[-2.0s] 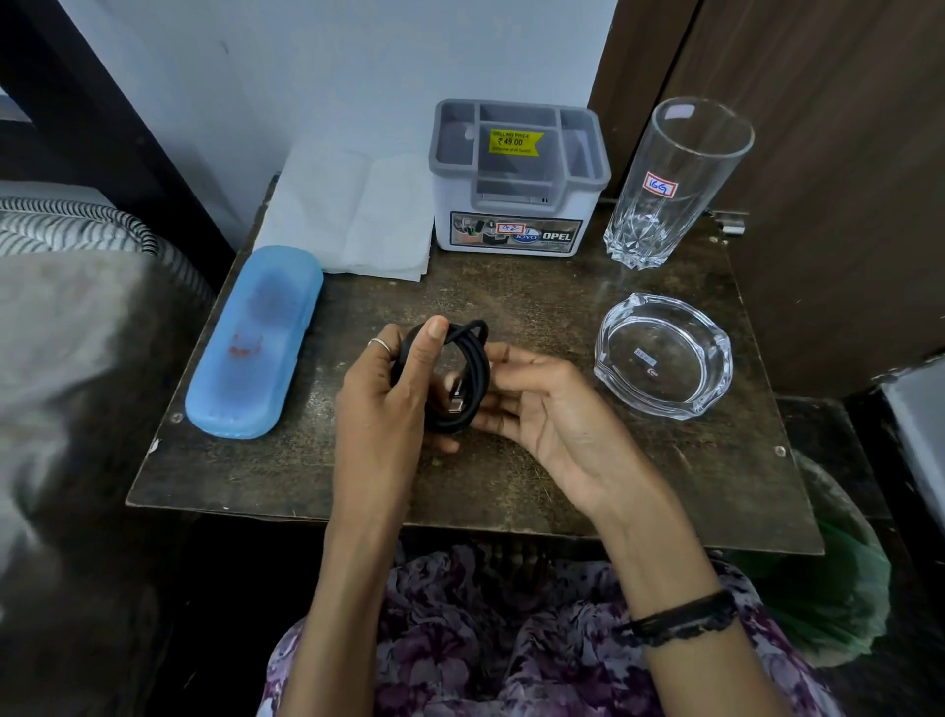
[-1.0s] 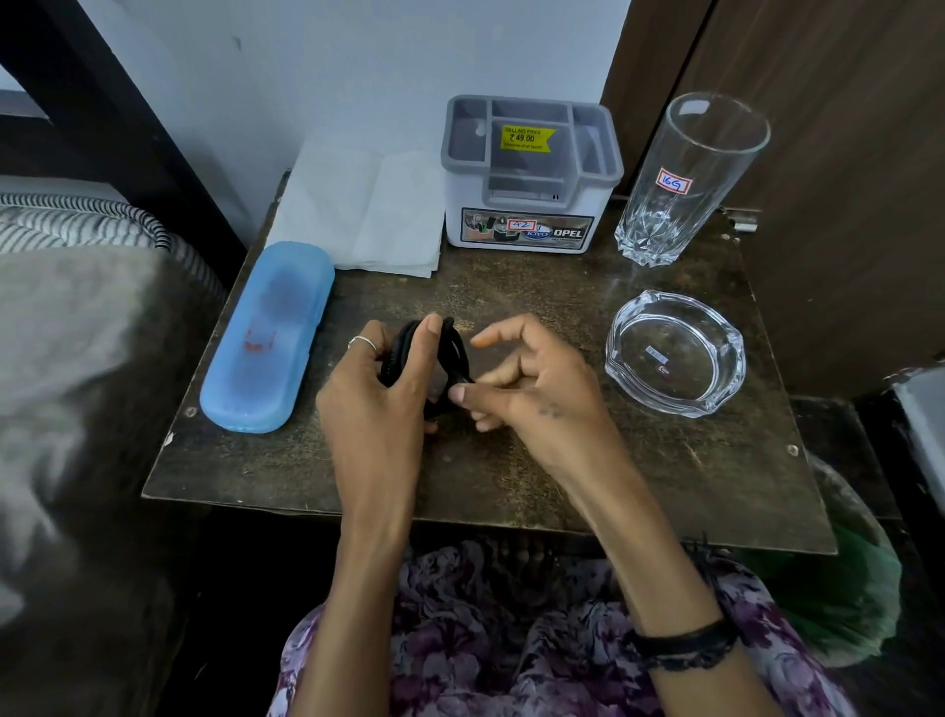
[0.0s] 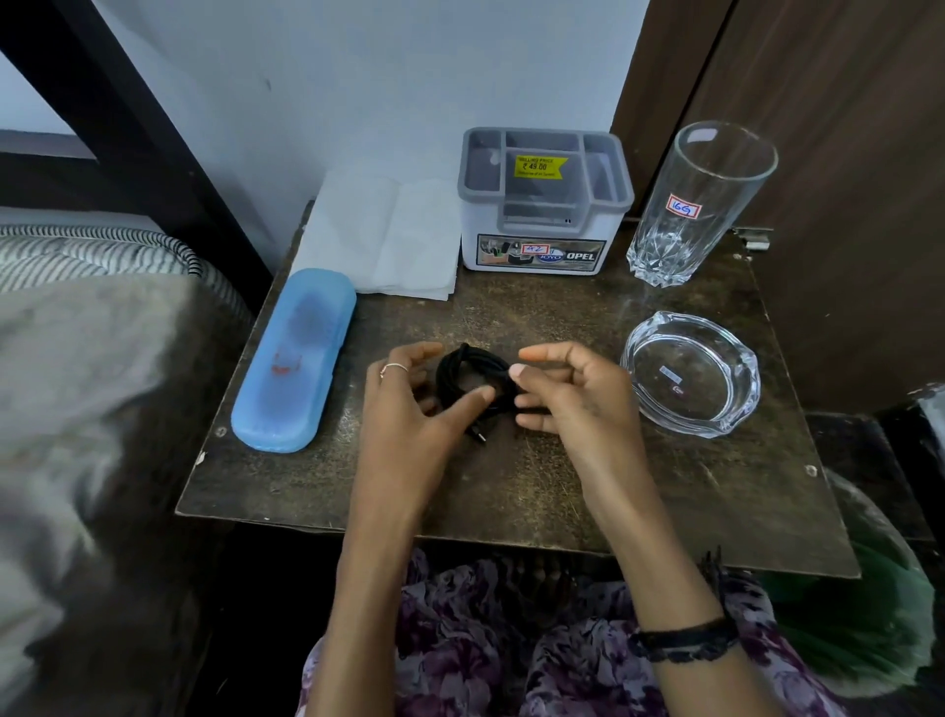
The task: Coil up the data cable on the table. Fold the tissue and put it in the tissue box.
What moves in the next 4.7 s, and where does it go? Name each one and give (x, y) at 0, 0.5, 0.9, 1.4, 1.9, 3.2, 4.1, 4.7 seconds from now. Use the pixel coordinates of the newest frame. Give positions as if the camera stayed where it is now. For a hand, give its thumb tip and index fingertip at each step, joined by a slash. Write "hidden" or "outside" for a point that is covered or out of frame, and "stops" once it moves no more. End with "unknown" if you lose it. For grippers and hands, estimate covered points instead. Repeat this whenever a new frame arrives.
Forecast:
black data cable: (474, 384) (410, 349) (403, 340) stops
stack of white tissues: (384, 237) (384, 237) (384, 237) (384, 237) (386, 224) (527, 366) (543, 367) (539, 366)
left hand: (491, 390)/(450, 349) (413, 378)/(389, 332) (427, 367)/(413, 327) (324, 241)/(322, 224) (379, 268)/(328, 257) (501, 374)/(488, 366) (508, 373)/(502, 364) (511, 366)/(496, 355)
right hand: (513, 365)/(513, 356) (439, 353)/(437, 336) (444, 353)/(433, 338) (456, 279)/(458, 298) (411, 255)/(418, 273) (513, 363)/(525, 351) (524, 369)/(499, 381) (518, 366)/(492, 381)

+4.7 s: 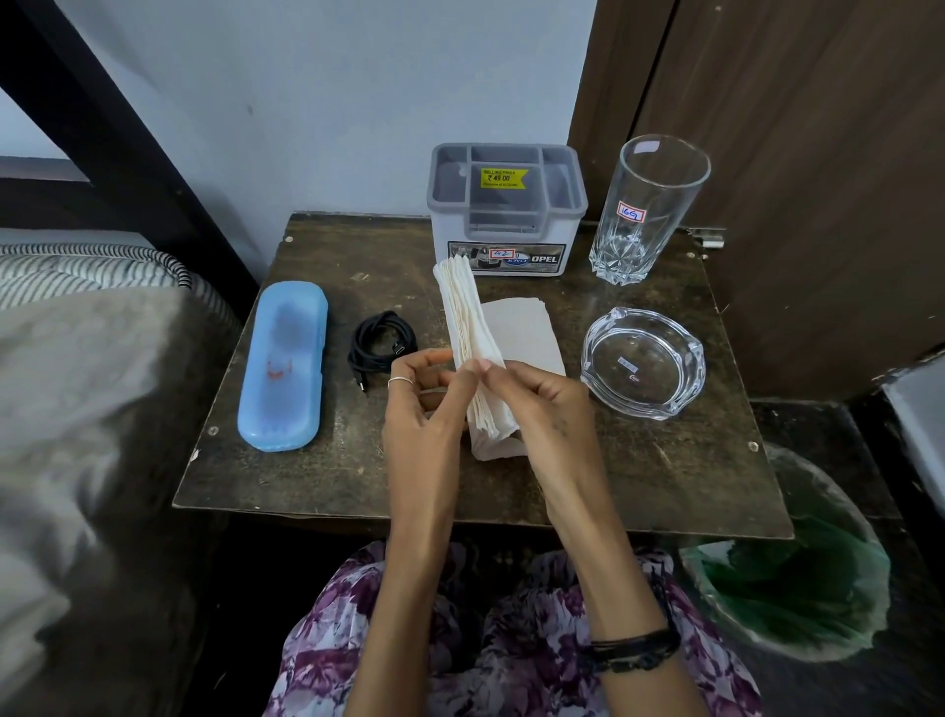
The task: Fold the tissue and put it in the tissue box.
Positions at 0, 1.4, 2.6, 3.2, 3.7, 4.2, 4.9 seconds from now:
stack of white tissues: (499, 359) (461, 371) (476, 389) stops
folded white tissues: hidden (488, 342) (498, 299) (465, 331) (493, 316) (491, 320) (537, 215)
left hand: (474, 360)/(461, 351) (438, 382)/(432, 347) (472, 337)/(483, 352) (444, 346)/(435, 357) (467, 357)/(492, 342) (471, 360)/(482, 354) (497, 279)/(507, 276)
right hand: (482, 360)/(460, 375) (491, 383)/(477, 371) (513, 357)/(510, 304) (470, 380)/(449, 360) (491, 368)/(478, 347) (519, 376)/(516, 332) (556, 281)/(559, 254)

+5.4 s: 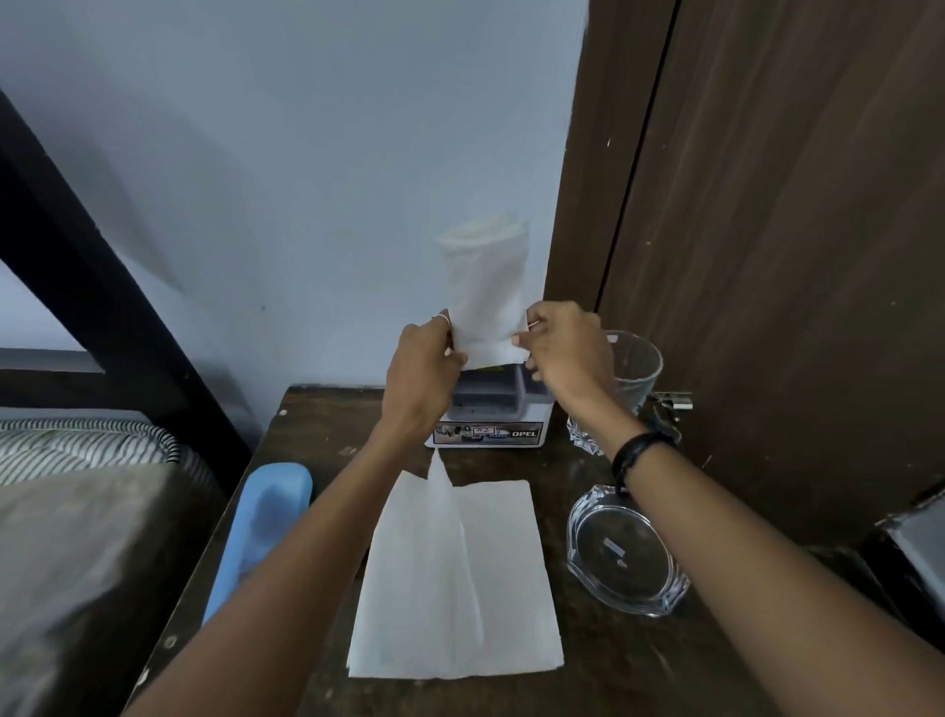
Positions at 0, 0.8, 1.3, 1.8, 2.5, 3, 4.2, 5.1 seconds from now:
stack of white tissues: (455, 577) (455, 577) (455, 577) (455, 577) (454, 562) (484, 568) (510, 302) (500, 337)
folded white tissues: (486, 293) (483, 324) (484, 337) (490, 347) (491, 308) stops
left hand: (458, 350)/(461, 339) (462, 361)/(457, 357) (471, 359)/(448, 351) (468, 365)/(448, 366) (393, 535)/(369, 536) (460, 577)/(445, 543) (460, 390)/(452, 363) (466, 395)/(455, 390)
right hand: (516, 329)/(519, 345) (505, 362)/(514, 354) (499, 349)/(516, 361) (516, 356)/(521, 369) (496, 563)/(519, 516) (509, 562)/(502, 540) (515, 368)/(512, 357) (507, 388)/(515, 380)

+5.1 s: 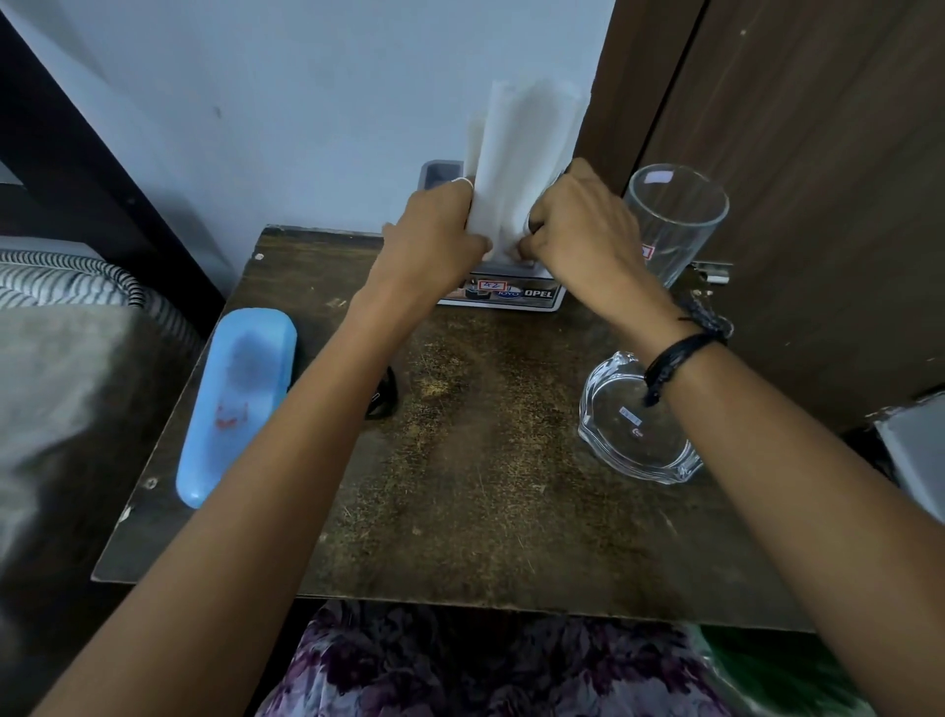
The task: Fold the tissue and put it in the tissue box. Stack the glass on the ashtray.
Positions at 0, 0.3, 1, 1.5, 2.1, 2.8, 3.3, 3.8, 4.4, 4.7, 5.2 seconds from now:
stack of white tissues: (523, 170) (519, 171) (509, 198) stops
tall drinking glass: (670, 225) (670, 225) (670, 225) (670, 225) (670, 225) (670, 225) (670, 240) (667, 244) (717, 352) (693, 372) (688, 374)
left hand: (477, 240)/(464, 230) (464, 235)/(460, 221) (461, 225)/(451, 237) (440, 231)/(458, 235) (442, 233)/(451, 206) (500, 279)/(473, 225) (679, 285)/(624, 228) (694, 265)/(647, 213) (713, 398)/(697, 265) (677, 416)/(670, 298) (676, 428)/(673, 310)
right hand: (526, 236)/(536, 228) (508, 206)/(526, 208) (515, 226)/(534, 227) (528, 227)/(547, 232) (534, 238)/(536, 203) (527, 235)/(542, 193) (649, 292)/(721, 230) (634, 269)/(671, 217) (664, 399)/(716, 298) (645, 416)/(697, 324) (635, 423)/(701, 327)

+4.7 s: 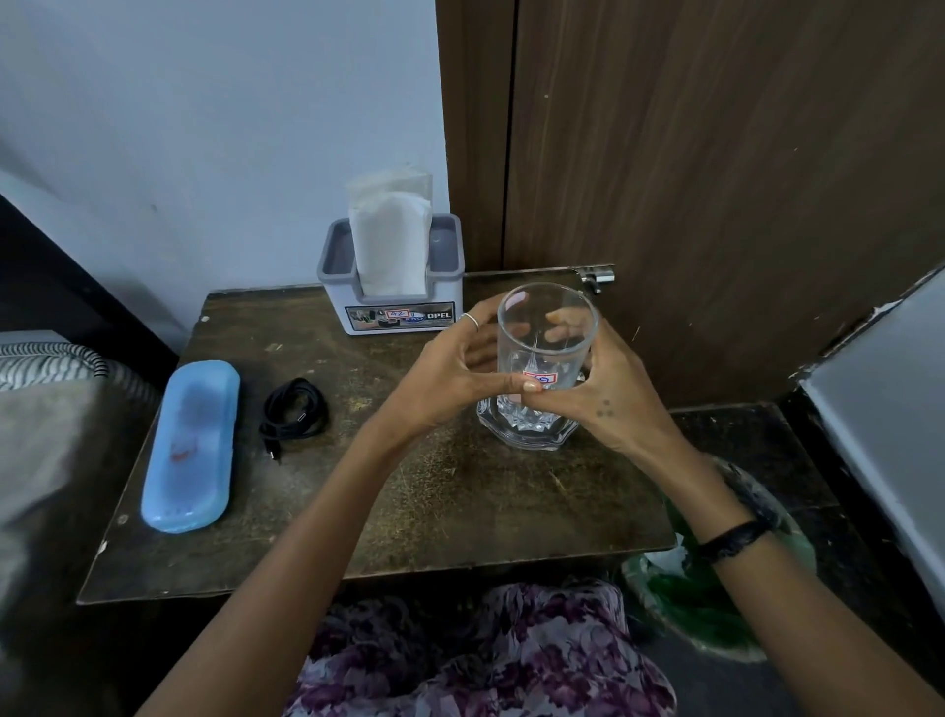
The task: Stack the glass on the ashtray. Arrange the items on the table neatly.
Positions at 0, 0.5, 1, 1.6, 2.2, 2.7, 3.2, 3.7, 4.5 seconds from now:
black data cable: (294, 411) (294, 411) (294, 411) (294, 411) (294, 411) (294, 411) (294, 411) (303, 392) (311, 306)
tall drinking glass: (542, 355) (539, 357) (538, 360) (539, 304) (528, 257) stops
clear glass ashtray: (529, 407) (529, 407) (530, 405) (530, 348) (523, 299) stops
left hand: (534, 391)/(522, 301) (532, 400)/(524, 310) (508, 428)/(499, 383) (516, 369)/(503, 360) (514, 318)/(500, 314) (499, 323)/(490, 301) (415, 443)/(415, 421) (290, 432)/(258, 392) (293, 371)/(307, 351)
right hand: (509, 394)/(542, 318) (502, 401)/(543, 320) (521, 443)/(577, 392) (544, 374)/(579, 330) (540, 324)/(561, 283) (532, 323)/(559, 281) (441, 443)/(446, 396) (308, 409)/(304, 387) (309, 325)/(302, 311)

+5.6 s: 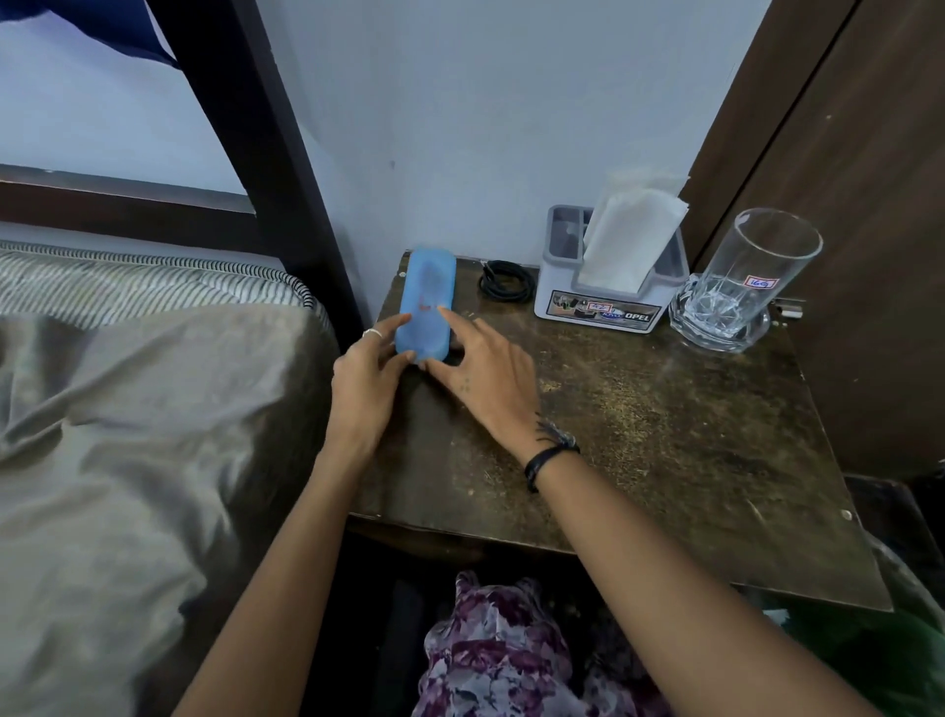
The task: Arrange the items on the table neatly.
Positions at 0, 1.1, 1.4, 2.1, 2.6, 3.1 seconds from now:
black data cable: (506, 281) (506, 281) (506, 281) (474, 311) stops
left hand: (409, 353)/(409, 311) (550, 328)/(541, 297) (537, 322)/(515, 278) (476, 326)/(475, 314) (573, 316)/(543, 282) (551, 321)/(531, 297)
right hand: (421, 352)/(442, 292) (639, 341)/(663, 307) (653, 334)/(677, 331) (497, 339)/(495, 289) (625, 338)/(684, 318) (629, 338)/(665, 331)

